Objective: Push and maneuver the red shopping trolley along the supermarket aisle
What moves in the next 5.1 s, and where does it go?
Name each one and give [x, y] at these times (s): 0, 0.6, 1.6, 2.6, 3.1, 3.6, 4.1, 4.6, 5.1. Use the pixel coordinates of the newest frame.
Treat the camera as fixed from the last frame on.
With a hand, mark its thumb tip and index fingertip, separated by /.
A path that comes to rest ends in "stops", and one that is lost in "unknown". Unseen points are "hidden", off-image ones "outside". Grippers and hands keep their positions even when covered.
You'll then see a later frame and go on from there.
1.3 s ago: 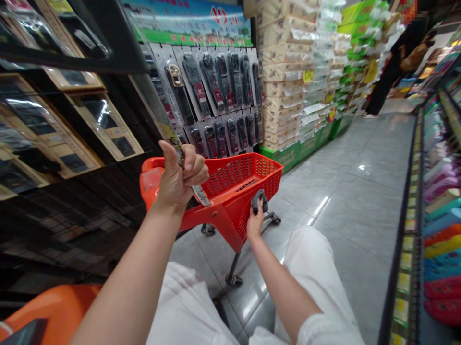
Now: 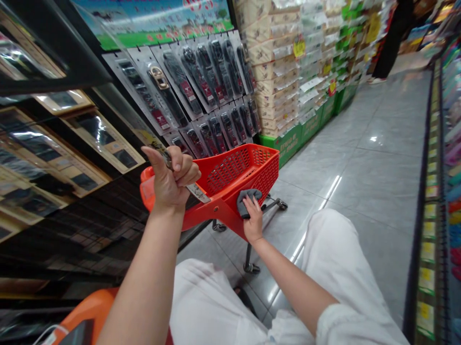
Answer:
dark grey cleaning cloth: [249, 200] [249, 196] [247, 219] [241, 225] [258, 216] [260, 220] [247, 240] [222, 202] [211, 212]
left hand: [148, 134]/[172, 171] [152, 131]/[175, 171] [150, 132]/[175, 170] [144, 135]/[174, 171] [149, 133]/[176, 171] [145, 134]/[176, 171] [141, 134]/[172, 172] [139, 142]/[174, 171] [133, 150]/[178, 171]
right hand: [247, 211]/[242, 194] [249, 211]/[242, 193] [249, 239]/[239, 219] [243, 237]/[229, 233] [257, 223]/[259, 212] [257, 217]/[258, 209] [248, 234]/[246, 226] [227, 224]/[214, 201] [219, 225]/[194, 224]

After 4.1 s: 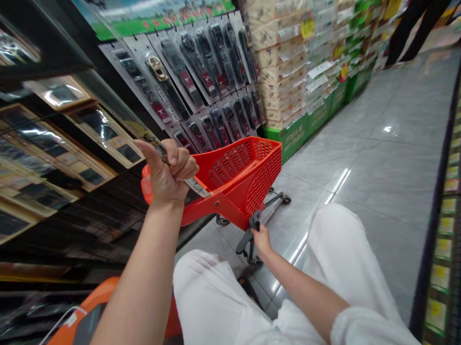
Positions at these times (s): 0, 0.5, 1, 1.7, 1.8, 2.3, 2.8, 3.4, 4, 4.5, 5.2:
red shopping trolley: [234, 182] [230, 176] [225, 182] [226, 185] [225, 183] [213, 195] [198, 202] [190, 209] [198, 209] [200, 209] [219, 200]
dark grey cleaning cloth: [249, 233] [223, 196] [212, 206] [182, 192] [166, 178] [129, 159] outside hidden outside [135, 164] [225, 188]
left hand: [131, 125]/[167, 165] [129, 134]/[169, 165] [121, 142]/[173, 164] [117, 172]/[179, 166] [123, 171]/[181, 166] [126, 172]/[184, 176] [124, 177]/[181, 181] [120, 180]/[180, 182] [124, 177]/[177, 180] [131, 175]/[178, 178] [161, 185]/[172, 183]
right hand: [250, 228]/[249, 220] [228, 218]/[214, 195] [220, 219]/[194, 218] [196, 198]/[164, 195] [178, 183]/[138, 179] [149, 168]/[108, 153] [9, 92]/outside unknown

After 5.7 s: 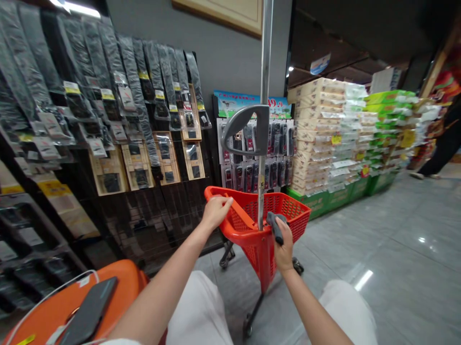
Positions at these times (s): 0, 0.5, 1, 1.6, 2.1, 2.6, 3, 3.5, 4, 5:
red shopping trolley: [262, 230] [261, 230] [263, 225] [264, 221] [264, 217] [267, 217] stops
dark grey cleaning cloth: [276, 226] [281, 235] [289, 236] [297, 229] [300, 224] [314, 221] [307, 227] [314, 220] [306, 223] [299, 224]
left hand: [233, 200]/[234, 206] [238, 204]/[236, 213] [248, 205]/[245, 211] [251, 205]/[249, 210] [266, 203]/[259, 208] [247, 202]/[239, 212] [249, 203]/[243, 214] [250, 202]/[243, 213] [252, 206]/[247, 216] [241, 197]/[254, 219]
right hand: [275, 236]/[278, 221] [276, 244]/[279, 229] [282, 242]/[288, 228] [290, 237]/[294, 225] [296, 230]/[296, 219] [309, 224]/[308, 214] [291, 230]/[294, 216] [311, 219]/[310, 210] [291, 230]/[289, 210] [281, 226]/[285, 211]

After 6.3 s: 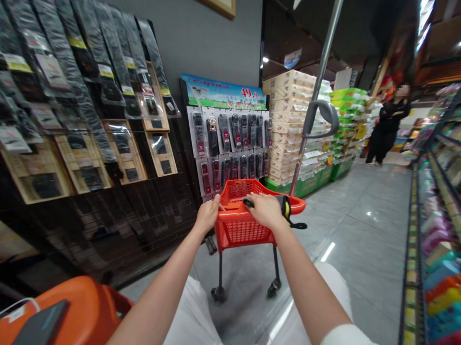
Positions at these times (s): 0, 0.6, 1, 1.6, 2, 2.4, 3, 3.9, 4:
red shopping trolley: [245, 211] [248, 209] [246, 213] [244, 213] [249, 213] [256, 213] [256, 209] [265, 218] [265, 219]
dark grey cleaning cloth: [277, 206] [299, 208] [290, 210] [280, 214] [286, 213] [287, 218] [281, 226] [317, 223] [325, 220]
left hand: [218, 195]/[224, 215] [215, 197]/[215, 215] [214, 196]/[218, 216] [211, 196]/[229, 214] [222, 197]/[244, 212] [234, 206]/[254, 214] [242, 204]/[265, 209] [252, 231]/[258, 212] [254, 230]/[261, 213]
right hand: [249, 207]/[245, 198] [290, 198]/[286, 199] [279, 216]/[275, 201] [262, 222]/[263, 203] [271, 221]/[272, 205] [274, 228]/[275, 211] [272, 233]/[275, 215] [308, 214]/[313, 220] [315, 214]/[317, 217]

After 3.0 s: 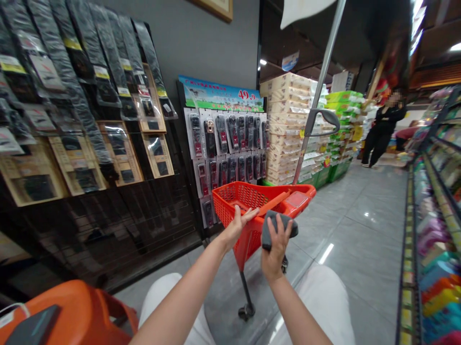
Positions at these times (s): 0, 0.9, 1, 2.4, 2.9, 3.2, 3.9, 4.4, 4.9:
red shopping trolley: [252, 211] [261, 219] [262, 220] [254, 233] [253, 236] [247, 235] [243, 236] [240, 237] [238, 233]
dark grey cleaning cloth: [277, 228] [313, 225] [321, 222] [306, 224] [310, 194] [289, 188] [235, 190] [251, 196] [225, 198]
left hand: [238, 206]/[261, 211] [249, 232]/[255, 213] [251, 231]/[258, 215] [270, 241]/[267, 246] [222, 214]/[221, 206] [217, 220]/[216, 211] unknown
right hand: [269, 234]/[271, 217] [304, 215]/[309, 221] [311, 215]/[313, 218] [295, 225]/[290, 220] [316, 187]/[309, 188] [288, 181]/[289, 180] [236, 195]/[230, 189] [252, 197]/[246, 193] [215, 196]/[212, 192]

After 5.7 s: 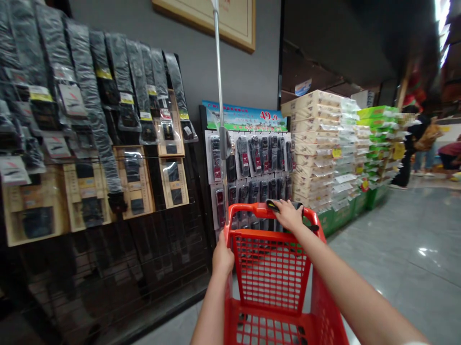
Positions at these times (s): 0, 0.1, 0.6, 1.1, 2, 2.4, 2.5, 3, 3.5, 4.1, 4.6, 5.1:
red shopping trolley: [270, 292] [269, 291] [268, 290] [266, 293] [267, 291] [265, 293] [265, 294] [263, 292] [265, 295] [263, 297] [264, 299] [260, 301]
dark grey cleaning cloth: [285, 208] [278, 208] [243, 208] [245, 201] [237, 212] [263, 214] [274, 214] [293, 209] [325, 229] [305, 228] [259, 234] [237, 234]
left hand: [229, 247]/[228, 229] [229, 249]/[227, 229] [225, 253]/[224, 230] [222, 250]/[220, 230] [223, 253]/[222, 230] [226, 246]/[222, 229] [227, 245]/[222, 228] [221, 249]/[219, 228] [225, 242]/[220, 228] [223, 246]/[219, 228] [223, 251]/[221, 229] [219, 253]/[217, 230]
right hand: [277, 210]/[272, 201] [266, 208]/[265, 203] [231, 213]/[223, 208] [254, 204]/[241, 192] [239, 218]/[231, 213] [270, 222]/[260, 222] [281, 218]/[268, 218] [300, 213]/[292, 215] [322, 221]/[305, 219] [294, 229]/[294, 231] [252, 240]/[246, 230] [235, 246]/[224, 240]

